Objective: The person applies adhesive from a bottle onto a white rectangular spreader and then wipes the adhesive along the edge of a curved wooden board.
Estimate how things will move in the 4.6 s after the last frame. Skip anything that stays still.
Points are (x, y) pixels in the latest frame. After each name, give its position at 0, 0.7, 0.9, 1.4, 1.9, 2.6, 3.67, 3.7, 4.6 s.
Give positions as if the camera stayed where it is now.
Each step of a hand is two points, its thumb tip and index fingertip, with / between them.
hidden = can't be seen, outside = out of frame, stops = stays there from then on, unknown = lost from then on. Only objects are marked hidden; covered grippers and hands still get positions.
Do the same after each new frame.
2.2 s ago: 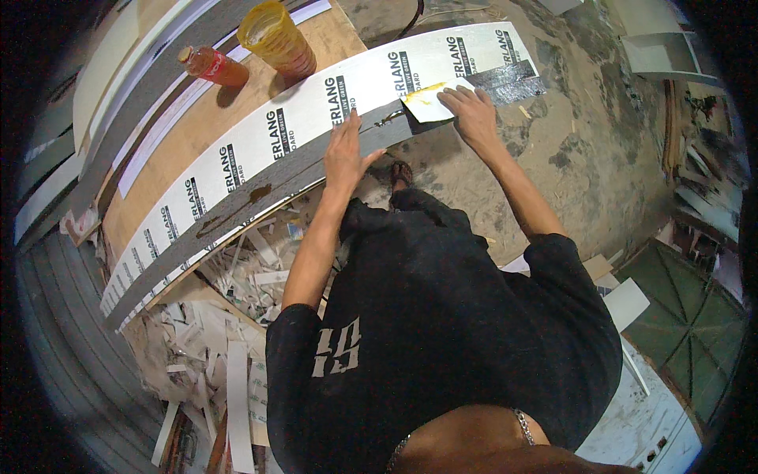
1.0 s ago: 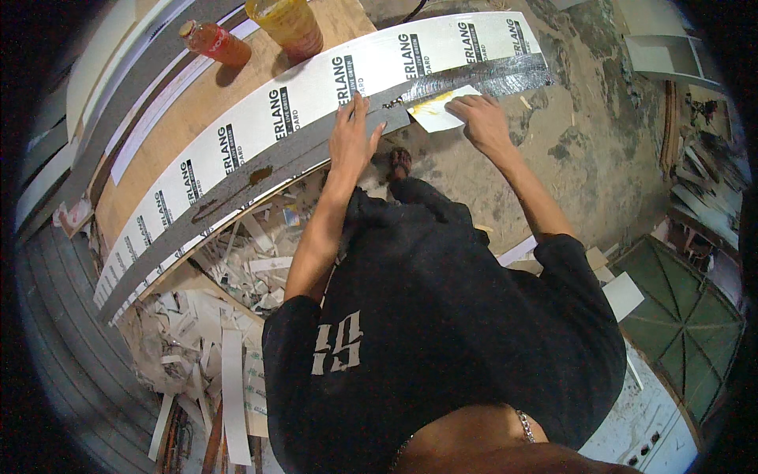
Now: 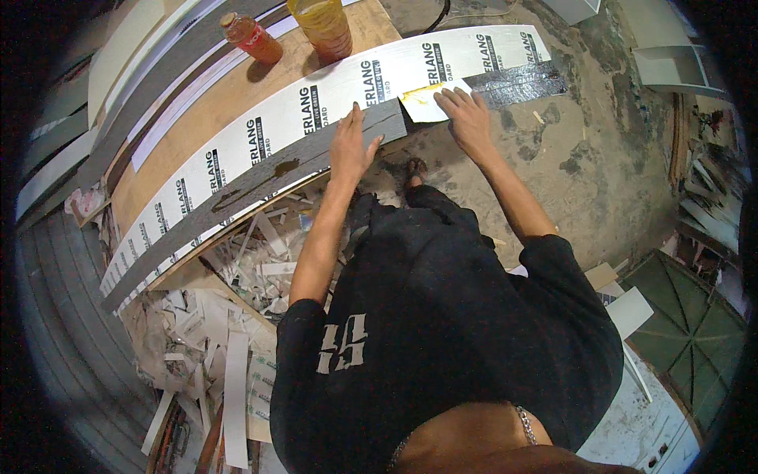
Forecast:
white rectangular spreader: (428, 103) (447, 95) (427, 109) (436, 131) (425, 133) (401, 146) (402, 126) (401, 126) (412, 152)
long gray laminate strip: (310, 143) (311, 142) (312, 143) (313, 143) (307, 145) (296, 149) stops
long gray laminate strip: (316, 160) (317, 158) (318, 159) (319, 160) (314, 162) (302, 169) stops
left hand: (380, 137)/(353, 105) (382, 138)/(356, 106) (383, 138)/(358, 108) (384, 136)/(361, 108) (374, 138)/(352, 109) (358, 147)/(335, 121) (365, 145)/(350, 120) stops
right hand: (457, 113)/(438, 94) (472, 110)/(459, 92) (455, 116)/(441, 105) (461, 136)/(445, 123) (456, 149)/(437, 126) (427, 149)/(410, 135) (433, 133)/(414, 117) (432, 133)/(414, 117) (446, 168)/(428, 146)

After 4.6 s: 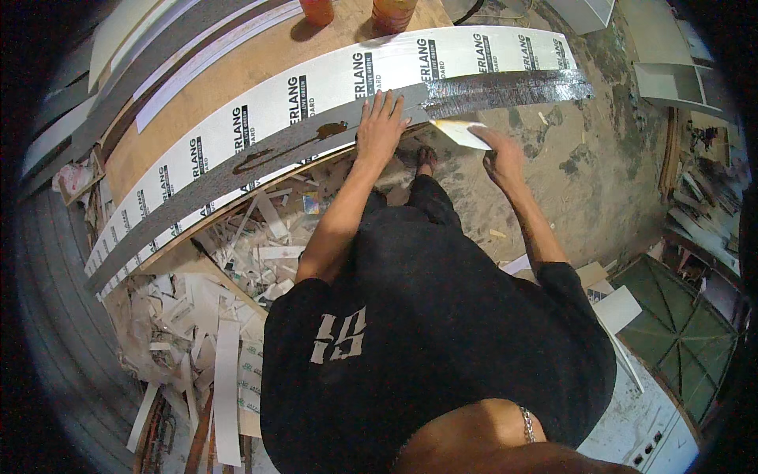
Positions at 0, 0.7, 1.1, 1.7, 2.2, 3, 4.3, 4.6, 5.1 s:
white rectangular spreader: (459, 133) (444, 112) (442, 110) (456, 109) (448, 105) (449, 103) (468, 102) (461, 101) (433, 98)
long gray laminate strip: (334, 116) (327, 119) (329, 118) (317, 123) (308, 128) (306, 130) (314, 123) stops
long gray laminate strip: (340, 139) (332, 141) (332, 141) (318, 145) (313, 147) (309, 149) (319, 143) stops
left hand: (409, 120)/(401, 98) (392, 134)/(392, 108) (391, 129)/(387, 105) (385, 106)/(369, 95) (385, 112)/(373, 95) (383, 114)/(370, 100) (396, 126)/(385, 94) (397, 126)/(387, 97) (395, 127)/(389, 109)
right hand: (490, 152)/(476, 129) (469, 131)/(459, 106) (462, 131)/(456, 105) (476, 132)/(470, 105) (473, 126)/(460, 99) (471, 124)/(463, 97) (489, 125)/(481, 97) (487, 124)/(476, 97) (458, 109)/(445, 91)

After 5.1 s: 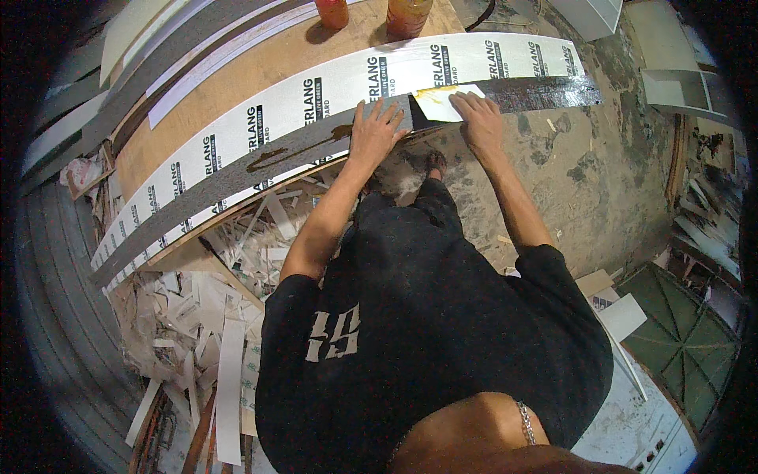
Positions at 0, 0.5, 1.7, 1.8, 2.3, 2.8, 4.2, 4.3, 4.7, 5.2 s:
white rectangular spreader: (443, 103) (445, 116) (445, 127) (448, 133) (433, 115) (412, 109) (426, 147) (421, 158) (393, 116) (392, 143)
long gray laminate strip: (329, 123) (331, 123) (332, 124) (335, 121) (306, 134) (295, 139) (298, 137) (296, 136) (276, 146) (276, 145)
long gray laminate strip: (334, 146) (336, 146) (337, 145) (339, 143) (310, 154) (297, 161) (302, 157) (300, 157) (280, 166) (281, 167)
left hand: (406, 131)/(401, 113) (407, 132)/(399, 116) (408, 136)/(402, 114) (408, 135)/(401, 113) (379, 140)/(367, 107) (364, 147)/(349, 120) (363, 141)/(352, 116) (362, 141)/(350, 114) (337, 146)/(318, 115) (337, 147)/(308, 115)
right hand: (467, 114)/(455, 96) (469, 125)/(458, 108) (470, 133)/(457, 124) (471, 139)/(459, 129) (460, 129)/(447, 111) (434, 119)/(423, 102) (455, 156)/(440, 143) (453, 167)/(438, 150) (416, 123)/(406, 108) (419, 147)/(404, 128)

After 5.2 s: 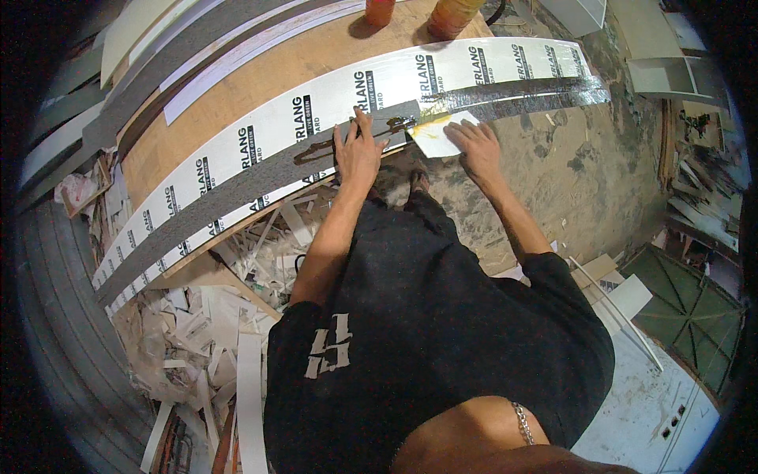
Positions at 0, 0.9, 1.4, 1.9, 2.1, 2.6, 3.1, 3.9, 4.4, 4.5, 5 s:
white rectangular spreader: (438, 136) (448, 142) (427, 127) (408, 119) (404, 140) (430, 108) (419, 130) (424, 145) (441, 131) (442, 131) (425, 125)
long gray laminate strip: (320, 139) (323, 138) (299, 149) (289, 153) (290, 154) (293, 150) (292, 152) (268, 164) (270, 167) stops
long gray laminate strip: (326, 161) (329, 159) (304, 168) (294, 171) (294, 172) (298, 169) (297, 170) (274, 178) (276, 182) stops
left hand: (383, 141)/(356, 108) (386, 141)/(357, 108) (365, 143)/(341, 109) (357, 149)/(335, 116) (356, 150)/(335, 116) (360, 150)/(332, 115) (363, 151)/(329, 117) (297, 194)/(252, 154) (278, 201)/(245, 171) (277, 202)/(247, 174) (272, 203)/(252, 178)
right hand: (464, 140)/(449, 123) (470, 145)/(457, 134) (451, 135)/(438, 118) (429, 123)/(419, 110) (425, 145)/(416, 131) (453, 118)/(441, 103) (442, 133)/(430, 124) (457, 171)/(437, 148) (465, 159)/(452, 134) (466, 160)/(453, 134) (458, 154)/(438, 127)

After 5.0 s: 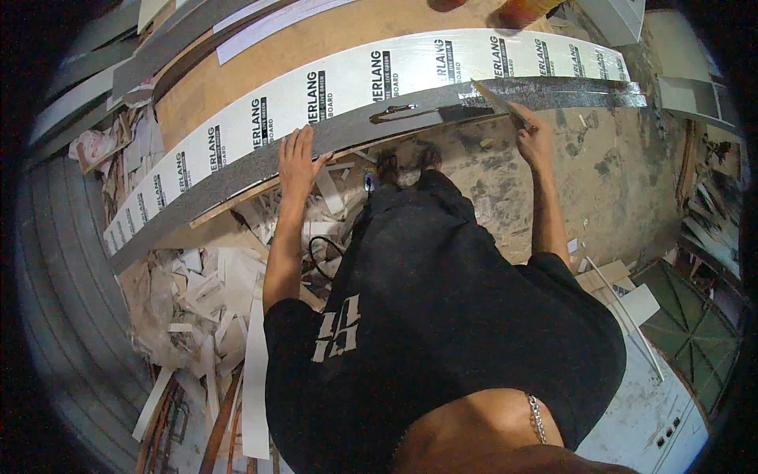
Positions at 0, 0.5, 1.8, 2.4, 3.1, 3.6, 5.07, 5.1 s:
white rectangular spreader: (495, 100) (463, 102) (484, 93) (465, 113) (476, 101) (465, 110) (436, 101) (435, 102)
long gray laminate strip: (334, 123) (344, 120) (350, 119) (346, 120) (341, 123) (353, 116) (317, 130) (317, 129)
long gray laminate strip: (339, 140) (348, 138) (353, 136) (350, 137) (345, 139) (357, 133) (322, 147) (322, 147)
left hand: (327, 156)/(309, 128) (346, 152)/(324, 119) (425, 129)/(412, 87) (422, 128)/(404, 91) (416, 119)/(398, 85) (421, 114)/(405, 85) (390, 123)/(368, 88) (390, 122)/(369, 89)
right hand: (522, 132)/(508, 103) (484, 111)/(473, 94) (502, 106)/(494, 91) (484, 120)/(473, 109) (503, 114)/(491, 99) (488, 115)/(476, 106) (459, 112)/(447, 94) (459, 113)/(447, 95)

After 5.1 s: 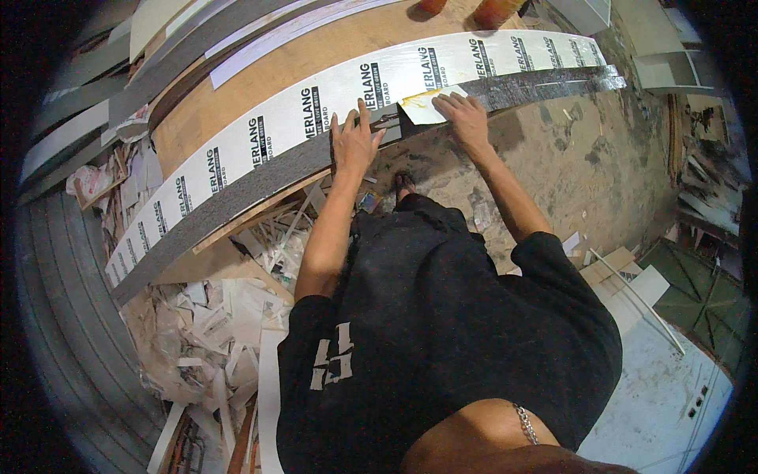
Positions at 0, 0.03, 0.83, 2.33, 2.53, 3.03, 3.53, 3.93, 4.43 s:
white rectangular spreader: (426, 107) (425, 108) (437, 95) (468, 85) (469, 79) (460, 90) (432, 93) (428, 118) (429, 145)
right hand: (450, 114)/(436, 98) (450, 115)/(436, 99) (464, 108)/(453, 95) (477, 101)/(468, 77) (487, 104)/(478, 80) (481, 108)/(471, 86) (458, 101)/(447, 91) (455, 121)/(439, 112) (460, 149)/(441, 137)

